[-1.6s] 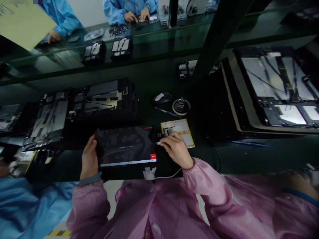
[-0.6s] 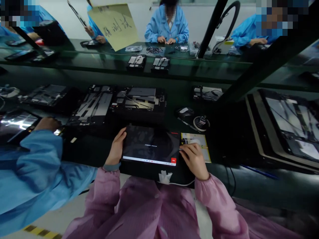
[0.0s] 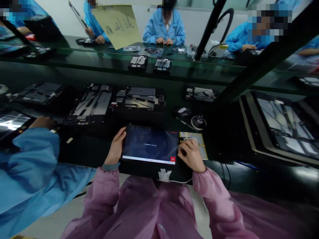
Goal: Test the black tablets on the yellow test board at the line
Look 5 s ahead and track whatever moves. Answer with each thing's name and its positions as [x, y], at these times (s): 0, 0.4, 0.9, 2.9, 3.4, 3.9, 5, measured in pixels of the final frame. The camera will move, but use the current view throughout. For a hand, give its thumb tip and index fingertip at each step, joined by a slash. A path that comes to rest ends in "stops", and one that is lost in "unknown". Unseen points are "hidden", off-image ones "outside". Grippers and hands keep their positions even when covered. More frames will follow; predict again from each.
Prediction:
white cable: [190, 181] [202, 182] [206, 167] stops
black cable: [229, 175] hidden hidden [198, 136] [198, 136] [197, 136] [192, 134]
right hand: [179, 148]/[177, 148] [211, 154]/[208, 148] unknown

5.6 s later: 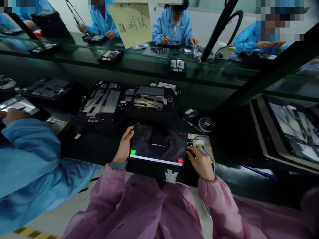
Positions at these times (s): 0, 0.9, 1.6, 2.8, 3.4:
black cable: [201, 137] [203, 137] [204, 140] [217, 176] [217, 176]
right hand: [189, 151]/[185, 148] [189, 150]/[189, 154] [189, 146]/[190, 153] [167, 166]/[165, 158] [173, 165]/[170, 157]

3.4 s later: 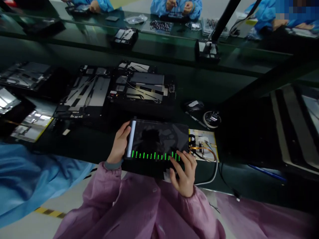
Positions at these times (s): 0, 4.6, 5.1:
black tablet: [159, 141] [177, 140] [151, 144]
right hand: [173, 167]/[170, 158] [185, 162]/[193, 143] [176, 153]/[181, 138]

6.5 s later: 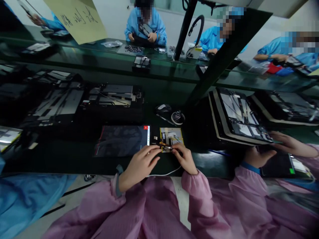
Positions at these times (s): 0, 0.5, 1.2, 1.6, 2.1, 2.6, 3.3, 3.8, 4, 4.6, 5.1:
left hand: [156, 155]/[162, 148] [97, 136]/[100, 134] [149, 148]/[153, 143] [165, 149]/[167, 150] [162, 151]/[167, 150] [162, 148]/[163, 149] [163, 142]/[168, 137] [170, 150]/[171, 151] [172, 150]/[174, 150] [168, 146]/[167, 148] [167, 146]/[166, 147]
right hand: [173, 149]/[171, 149] [175, 148]/[174, 147] [173, 148]/[171, 152] [169, 150]/[167, 152] [168, 150]/[165, 153] [170, 148]/[165, 148] [170, 146]/[167, 149] [176, 142]/[172, 145] [175, 143]/[171, 144] [172, 146]/[169, 147] [172, 146]/[169, 148]

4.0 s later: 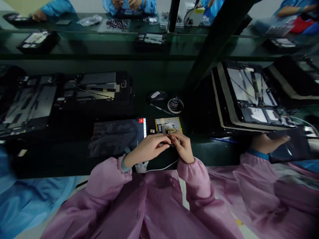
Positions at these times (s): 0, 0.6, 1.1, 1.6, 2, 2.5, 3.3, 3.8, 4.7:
black tablet: [118, 137] [118, 137] [118, 137] [118, 137] [118, 137] [118, 137] [118, 137] [123, 136] [126, 133]
left hand: [168, 145]/[171, 145] [164, 141]/[163, 142] [163, 140]/[162, 142] [161, 140]/[161, 142] [162, 141]/[162, 142] [162, 140]/[163, 141] [137, 144]/[137, 133] [85, 136]/[89, 131] [84, 128]/[91, 125]
right hand: [172, 137]/[167, 137] [168, 140]/[165, 142] [168, 141]/[165, 142] [166, 142]/[164, 142] [167, 141]/[166, 144] [166, 142]/[165, 143] [168, 142]/[166, 144] [142, 160]/[138, 148] [131, 157]/[125, 148]

